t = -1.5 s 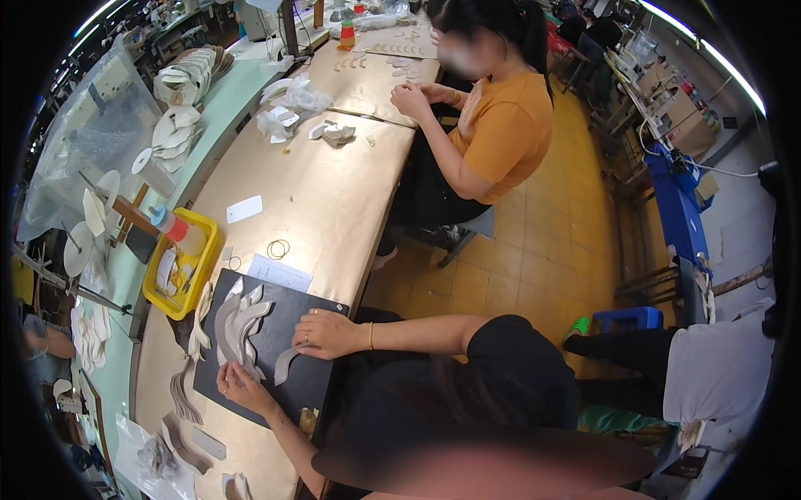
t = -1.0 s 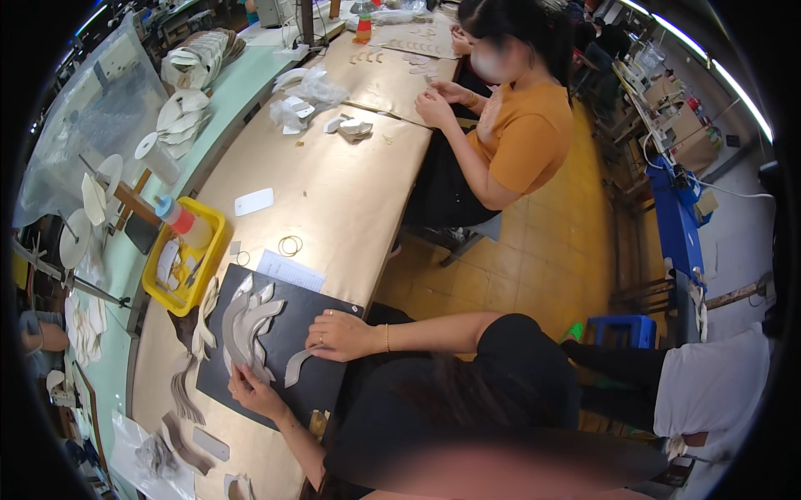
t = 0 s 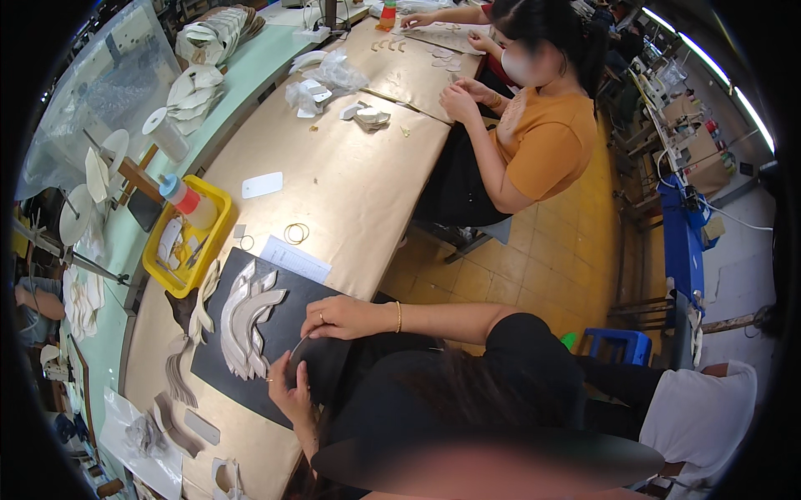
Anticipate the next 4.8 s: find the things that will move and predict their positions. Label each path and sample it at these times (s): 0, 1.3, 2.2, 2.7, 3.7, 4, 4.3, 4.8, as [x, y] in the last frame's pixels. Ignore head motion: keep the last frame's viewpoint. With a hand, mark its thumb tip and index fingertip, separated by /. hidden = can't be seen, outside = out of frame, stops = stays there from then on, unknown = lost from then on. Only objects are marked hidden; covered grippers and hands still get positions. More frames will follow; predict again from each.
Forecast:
curved grey fabric strip: [295, 350] [300, 313] [280, 343] [291, 337] [280, 366] stops
curved grey fabric strip: hidden hidden hidden hidden [250, 320] [247, 322] [235, 342] [227, 354]
left hand: [298, 363]/[288, 355] [284, 363]/[288, 358] [278, 362]/[282, 362] [283, 375]/[288, 377] [270, 377]/[270, 388] [250, 356]/[241, 358] [247, 364]/[241, 357] [250, 368]/[234, 360]
right hand: [316, 338]/[309, 337] [294, 362]/[292, 356] [287, 334]/[289, 328] [290, 294]/[294, 297] [306, 242]/[305, 240] [281, 327]/[278, 324] [251, 354]/[260, 348] [255, 352]/[244, 349]

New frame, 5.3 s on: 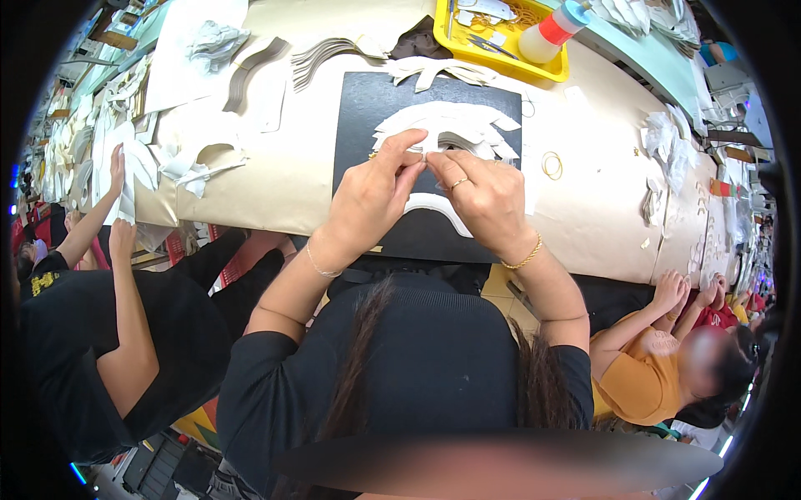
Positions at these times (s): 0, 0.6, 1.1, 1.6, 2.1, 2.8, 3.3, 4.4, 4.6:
curved grey fabric strip: [432, 137] [452, 174] [425, 202] [432, 208] [432, 208] [432, 208] [432, 208] [432, 208] hidden
curved grey fabric strip: hidden hidden hidden [453, 136] [457, 140] [468, 147] [450, 153] [461, 189] [451, 208]
bunch of clear backing film: hidden [493, 196] [629, 243] [519, 181] [496, 194] hidden hidden [539, 195] [575, 226]
left hand: [416, 167]/[418, 129] [402, 188]/[408, 160] [370, 213]/[376, 205] [383, 194]/[370, 182] [420, 152]/[411, 147] [434, 170]/[434, 151] [429, 175]/[429, 150] [394, 198]/[400, 188] [388, 220]/[398, 221]
right hand: [445, 176]/[438, 157] [550, 155]/[541, 156] [643, 234]/[637, 234] [526, 182]/[521, 182] [493, 171]/[491, 160] [445, 169]/[448, 160] [448, 176]/[450, 172] [564, 177]/[555, 180] [604, 209]/[595, 208]

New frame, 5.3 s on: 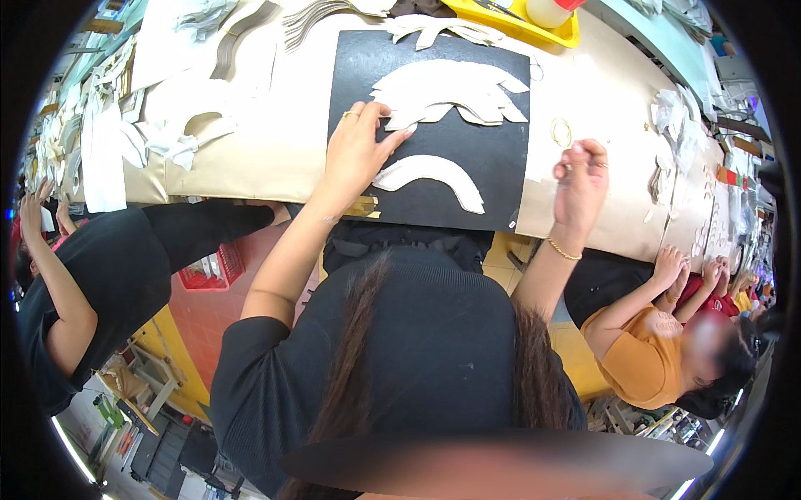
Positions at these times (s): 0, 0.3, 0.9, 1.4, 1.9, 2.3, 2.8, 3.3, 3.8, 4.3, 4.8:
curved grey fabric strip: [444, 96] [450, 98] [442, 101] [441, 106] [444, 107] [444, 109] [468, 147] [434, 165] [440, 170] stops
bunch of clear backing film: [567, 169] hidden hidden hidden hidden hidden [538, 151] [630, 202] hidden hidden hidden
left hand: [399, 135]/[384, 116] [400, 122]/[392, 115] [416, 129]/[416, 101] [424, 134]/[422, 105] [425, 137]/[422, 105] [428, 140]/[426, 109] [399, 161]/[404, 140] [373, 178]/[368, 170] [412, 138]/[408, 110] [421, 223]/[432, 180] [388, 125]/[377, 96]
right hand: [578, 145]/[583, 140] [466, 136]/[462, 132] [443, 137]/[443, 125] [450, 139]/[448, 129] [447, 138]/[451, 128] [450, 141]/[451, 132] [579, 135]/[574, 141] [656, 195]/[651, 193] [519, 148]/[521, 139] [467, 214]/[487, 165] [475, 152]/[478, 142]

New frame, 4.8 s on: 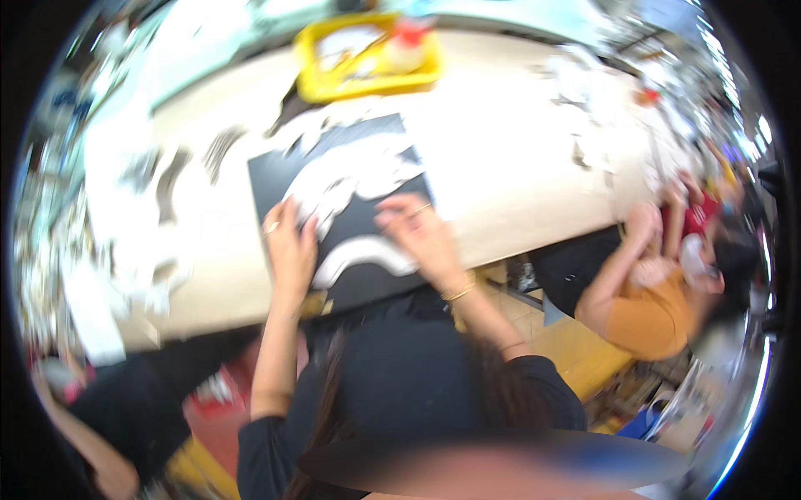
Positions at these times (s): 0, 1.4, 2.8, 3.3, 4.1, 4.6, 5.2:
curved grey fabric strip: hidden [360, 164] [366, 195] [363, 249] [353, 247] stops
bunch of clear backing film: hidden hidden [441, 177] [560, 186] hidden hidden hidden
left hand: [311, 223]/[293, 202] [293, 199]/[298, 192] [270, 225]/[275, 228] [316, 277]/[312, 285] [338, 220]/[318, 193] [306, 214]/[304, 209] [319, 209]/[321, 201]
right hand: [384, 221]/[384, 211] [315, 204]/[323, 199] [442, 146]/[439, 149] [579, 168]/[571, 167] [439, 190]/[444, 192] [362, 210]/[362, 198] [338, 210]/[334, 202]

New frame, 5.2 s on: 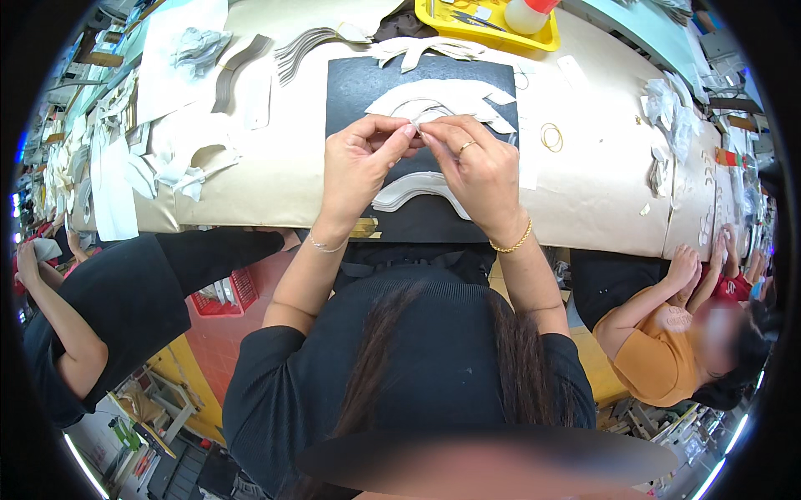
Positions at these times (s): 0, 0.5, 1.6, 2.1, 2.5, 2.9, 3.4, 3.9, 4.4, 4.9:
curved grey fabric strip: [427, 114] [426, 117] [449, 151] [433, 180] [439, 183] [429, 177] stops
curved grey fabric strip: hidden hidden hidden hidden hidden hidden [422, 96] [435, 92] [428, 117] [448, 148]
bunch of clear backing film: hidden [457, 144] [561, 171] [633, 206] [596, 189] [575, 184] hidden hidden hidden [526, 157]
left hand: [408, 131]/[411, 124] [405, 127]/[410, 121] [372, 172]/[378, 154] [378, 205]/[380, 189] [432, 201]/[432, 167] [416, 157]/[401, 131] [379, 126]/[362, 115] [401, 131]/[398, 118] [413, 142]/[408, 118] [398, 163]/[407, 150]
right hand: [430, 138]/[430, 128] [433, 138]/[437, 129] [590, 146]/[578, 139] [661, 193]/[654, 187] [621, 161]/[617, 161] [581, 152]/[581, 146] [495, 130]/[486, 113] [436, 141]/[436, 127] [431, 145]/[429, 129] [555, 131]/[543, 126]

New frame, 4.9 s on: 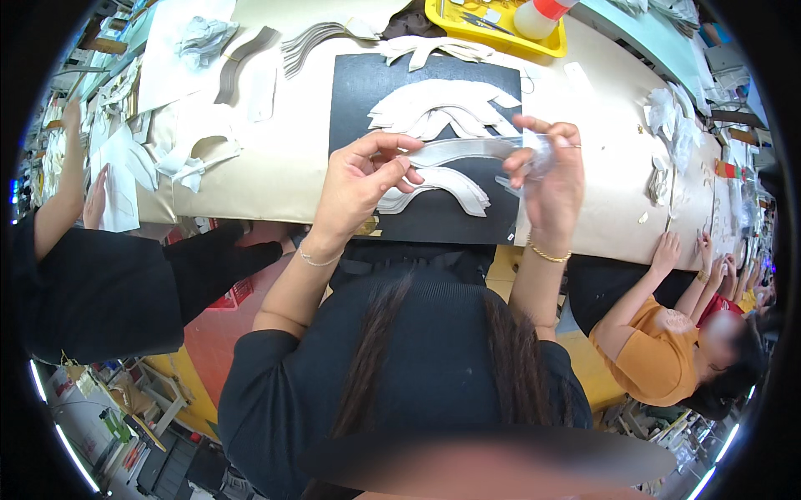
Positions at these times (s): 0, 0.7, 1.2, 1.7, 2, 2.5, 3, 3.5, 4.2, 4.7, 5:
curved grey fabric strip: [461, 147] [435, 186] [453, 175] [434, 175] [434, 175] [434, 175] [434, 175] hidden hidden hidden hidden
curved grey fabric strip: hidden hidden hidden [446, 100] [447, 98] [444, 103] [446, 115] [440, 171] stops
curved grey fabric strip: hidden hidden hidden hidden hidden hidden hidden hidden [439, 99] [461, 115] [450, 100]
bunch of clear backing film: [532, 160] [633, 206] [601, 198] [541, 157] [478, 145] [479, 140] [479, 135] [613, 189] [598, 158] [477, 145] hidden
left hand: [405, 160]/[415, 148] [381, 208]/[383, 193] [447, 195]/[456, 163] [406, 133]/[393, 118] [405, 127]/[397, 118] [427, 131]/[431, 125] [428, 139]/[428, 135] [381, 186]/[380, 192] [411, 127]/[398, 113] [420, 128]/[411, 105] [431, 134]/[418, 108]
right hand: [562, 136]/[551, 131] [655, 199]/[648, 192] [621, 171]/[617, 167] [531, 142]/[531, 123] [459, 142]/[460, 126] [446, 135]/[443, 117] [476, 125]/[474, 118] [634, 175]/[629, 174] [583, 140]/[595, 130] [456, 137]/[458, 123] [451, 138]/[450, 117]

